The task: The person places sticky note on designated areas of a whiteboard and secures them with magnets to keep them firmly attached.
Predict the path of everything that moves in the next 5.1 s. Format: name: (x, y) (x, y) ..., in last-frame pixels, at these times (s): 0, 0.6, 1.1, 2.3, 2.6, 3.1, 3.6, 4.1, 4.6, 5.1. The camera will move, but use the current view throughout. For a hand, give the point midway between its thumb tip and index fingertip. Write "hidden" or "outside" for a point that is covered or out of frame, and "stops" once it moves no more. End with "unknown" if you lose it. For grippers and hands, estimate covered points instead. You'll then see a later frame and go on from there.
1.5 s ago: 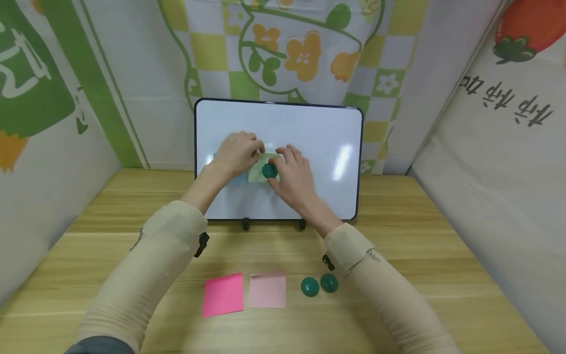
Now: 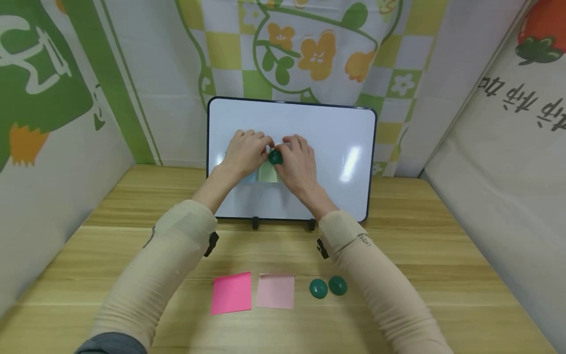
left hand: (263, 150) (262, 151) (261, 154) (259, 166) (255, 169) (252, 179) (251, 188) (248, 199) (249, 210) (249, 219)
right hand: (268, 158) (269, 159) (270, 161) (270, 173) (275, 178) (280, 189) (278, 200) unknown

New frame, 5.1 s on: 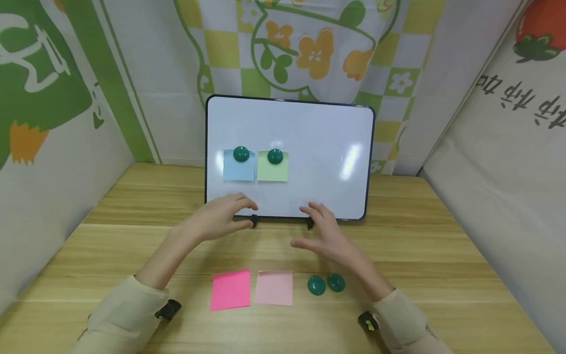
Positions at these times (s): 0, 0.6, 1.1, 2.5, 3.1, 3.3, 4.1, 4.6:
left hand: (248, 217) (247, 230) (243, 238) (232, 260) (219, 272) (215, 273) (217, 269) (218, 263)
right hand: (288, 224) (292, 263) (297, 272) (307, 277) (307, 283) (307, 284) (308, 280) (308, 278)

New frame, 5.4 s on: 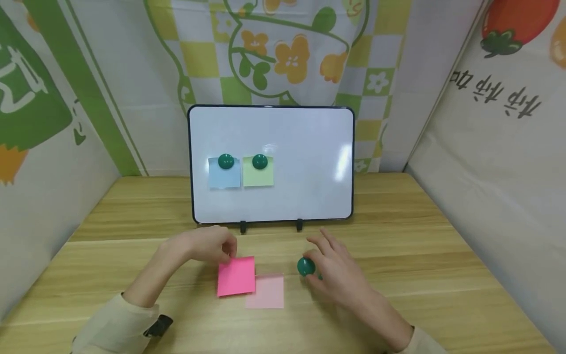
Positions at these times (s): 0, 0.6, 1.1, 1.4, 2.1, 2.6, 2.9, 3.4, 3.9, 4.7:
hot pink sticky note: (236, 276) (247, 260) (254, 248) (261, 240) (273, 219) (279, 204) (284, 196) (288, 189) (289, 182) (290, 176)
round green magnet: (306, 266) (303, 259) (301, 253) (297, 243) (300, 218) (302, 203) (299, 194) (299, 184) (298, 176) (295, 166)
left hand: (223, 258) (233, 244) (241, 234) (247, 226) (261, 205) (266, 191) (271, 184) (276, 177) (278, 169) (279, 161)
right hand: (298, 265) (296, 257) (293, 250) (289, 242) (293, 217) (295, 203) (292, 194) (291, 184) (290, 177) (287, 167)

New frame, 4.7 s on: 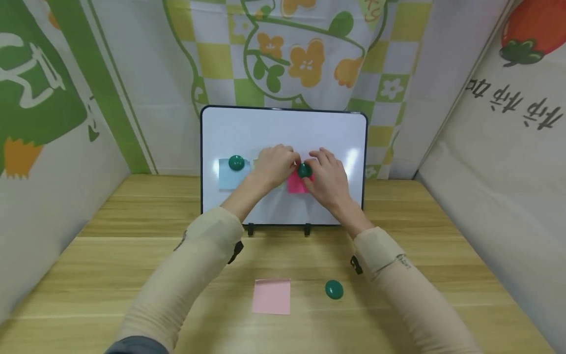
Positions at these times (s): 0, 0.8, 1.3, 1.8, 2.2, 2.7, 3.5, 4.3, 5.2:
left hand: (289, 164) (291, 158) (289, 158) (287, 161) (284, 164) (278, 171) (277, 198) (281, 222) (282, 244)
right hand: (297, 171) (295, 167) (294, 168) (294, 168) (296, 171) (296, 176) (294, 191) (298, 207) (305, 241)

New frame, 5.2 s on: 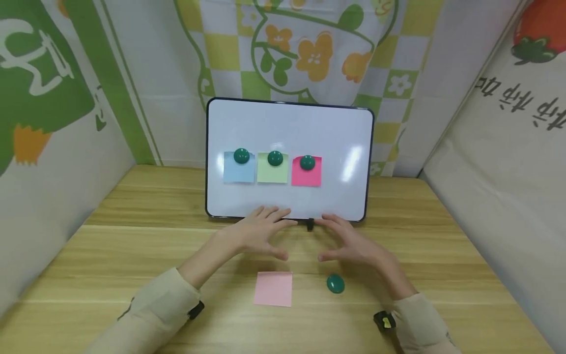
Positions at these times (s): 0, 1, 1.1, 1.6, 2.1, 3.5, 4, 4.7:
pale pink sticky note: (273, 289) (273, 289) (273, 289) (273, 289) (266, 287) (278, 269) (294, 255) (307, 234)
round green magnet: (335, 283) (335, 283) (335, 283) (335, 283) (335, 283) (333, 268) (331, 256) (330, 241)
left hand: (284, 237) (281, 256) (277, 259) (259, 269) (255, 267) (265, 249) (276, 238) (289, 219)
right hand: (308, 236) (321, 266) (322, 269) (326, 278) (325, 280) (323, 266) (321, 255) (320, 240)

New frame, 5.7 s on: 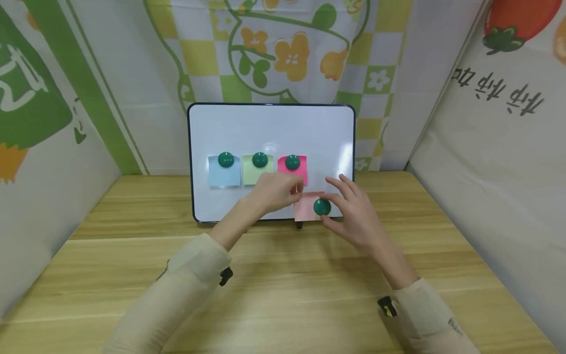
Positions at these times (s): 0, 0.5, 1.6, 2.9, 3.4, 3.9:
pale pink sticky note: (309, 206) (314, 197) (322, 183) (321, 170) stops
round green magnet: (322, 206) (324, 193) (325, 174) (327, 161) stops
left hand: (292, 195) (298, 185) (310, 170) (308, 155) stops
right hand: (313, 207) (313, 194) (317, 174) (318, 161) stops

